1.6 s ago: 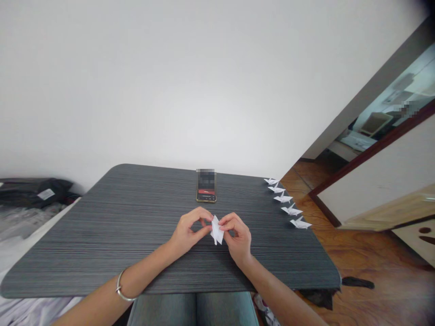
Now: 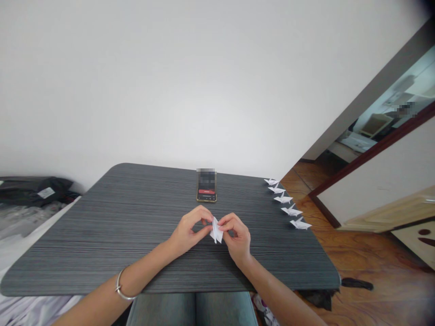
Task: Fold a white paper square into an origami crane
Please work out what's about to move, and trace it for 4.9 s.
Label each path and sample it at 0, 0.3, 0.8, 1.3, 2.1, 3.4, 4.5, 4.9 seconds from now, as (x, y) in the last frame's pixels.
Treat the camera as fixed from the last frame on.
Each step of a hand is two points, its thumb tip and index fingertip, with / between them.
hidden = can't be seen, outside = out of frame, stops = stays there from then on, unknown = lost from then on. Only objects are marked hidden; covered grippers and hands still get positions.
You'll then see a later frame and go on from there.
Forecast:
partly folded white origami paper: (216, 231) (217, 230) (217, 230) (217, 230) (215, 221) (211, 226) (214, 225) (215, 223)
right hand: (221, 227)/(220, 234) (220, 227)/(220, 233) (220, 229)/(222, 233) (220, 233)/(225, 233) (218, 227)/(220, 227) (214, 224)/(218, 216) (216, 220)/(220, 230) (216, 218)/(222, 229)

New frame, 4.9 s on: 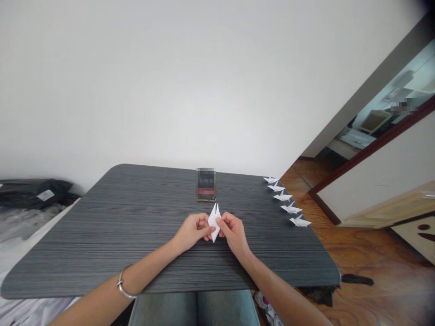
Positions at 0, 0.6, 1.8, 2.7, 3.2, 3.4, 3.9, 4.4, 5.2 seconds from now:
left hand: (219, 229)/(212, 228) (219, 232)/(216, 232) (214, 221)/(209, 221) (211, 219)/(209, 213) (209, 217)/(209, 213) (211, 219)/(212, 213) (212, 220)/(208, 223) (211, 219)/(207, 223) (210, 224)/(211, 222)
right hand: (216, 218)/(222, 228) (217, 217)/(223, 228) (216, 220)/(218, 224) (214, 221)/(216, 228) (217, 221)/(218, 218) (218, 219)/(220, 217) (216, 221)/(220, 221) stops

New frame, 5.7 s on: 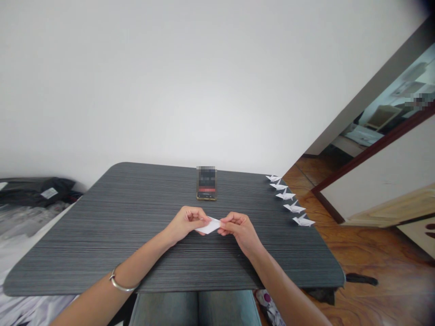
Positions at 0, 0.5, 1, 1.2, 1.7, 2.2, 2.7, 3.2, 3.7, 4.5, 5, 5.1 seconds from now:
right hand: (219, 223)/(222, 223) (217, 224)/(218, 224) (221, 224)/(220, 222) (221, 218)/(215, 218) (214, 224)/(214, 228) (213, 225)/(213, 227) (213, 224)/(213, 228) (216, 218)/(212, 226) (217, 219)/(216, 226) stops

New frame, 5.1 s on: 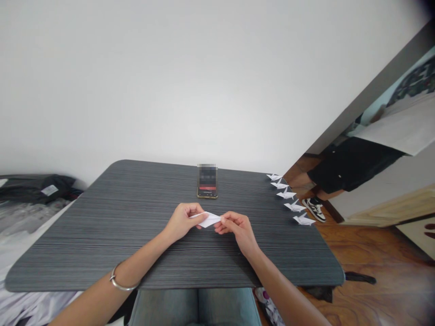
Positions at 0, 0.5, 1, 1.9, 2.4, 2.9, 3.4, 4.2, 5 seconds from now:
partly folded white origami paper: (210, 219) (210, 220) (210, 220) (210, 220) (210, 223) (211, 224) (212, 223) (217, 230) (214, 228)
left hand: (210, 216)/(205, 220) (210, 216)/(205, 221) (211, 216)/(205, 221) (211, 216)/(205, 221) (212, 216)/(208, 223) (213, 217)/(207, 227) (213, 219)/(212, 220) (216, 223)/(213, 217) (216, 218)/(213, 216)
right hand: (221, 218)/(218, 222) (218, 217)/(218, 224) (225, 215)/(218, 222) (220, 220)/(219, 222) (217, 220)/(218, 225) (218, 220)/(219, 225) (216, 218)/(216, 226) (216, 224)/(219, 228) (213, 222)/(216, 228)

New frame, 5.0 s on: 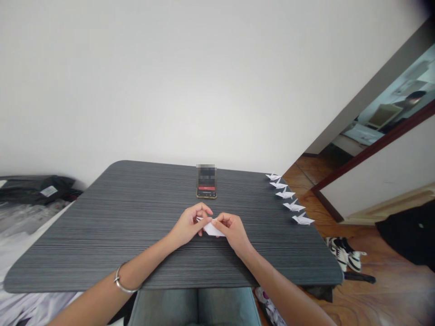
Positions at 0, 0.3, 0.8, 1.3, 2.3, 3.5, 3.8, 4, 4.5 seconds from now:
partly folded white origami paper: (212, 228) (208, 223) (209, 223) (207, 219) (208, 218) (212, 213) (210, 212) stops
left hand: (214, 218)/(212, 216) (208, 214)/(208, 210) (212, 219)/(211, 212) (206, 213)/(204, 207) (204, 208)/(206, 204) (213, 217)/(210, 220) (212, 215)/(208, 219) stops
right hand: (211, 222)/(215, 228) (210, 221)/(212, 229) (210, 222)/(213, 230) (217, 222)/(218, 229) (216, 220)/(216, 227) (216, 221)/(218, 224) (216, 219)/(217, 221) (216, 219)/(218, 221) (217, 218)/(218, 218)

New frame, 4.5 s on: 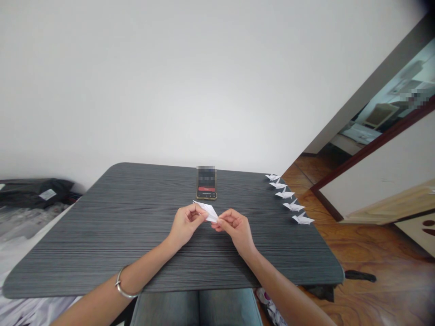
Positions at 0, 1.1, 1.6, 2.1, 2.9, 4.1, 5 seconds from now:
right hand: (218, 219)/(219, 219) (215, 221)/(215, 225) (213, 221)/(213, 225) (214, 220)/(213, 226) (211, 225)/(212, 221) (216, 218)/(216, 227) (214, 220)/(213, 231)

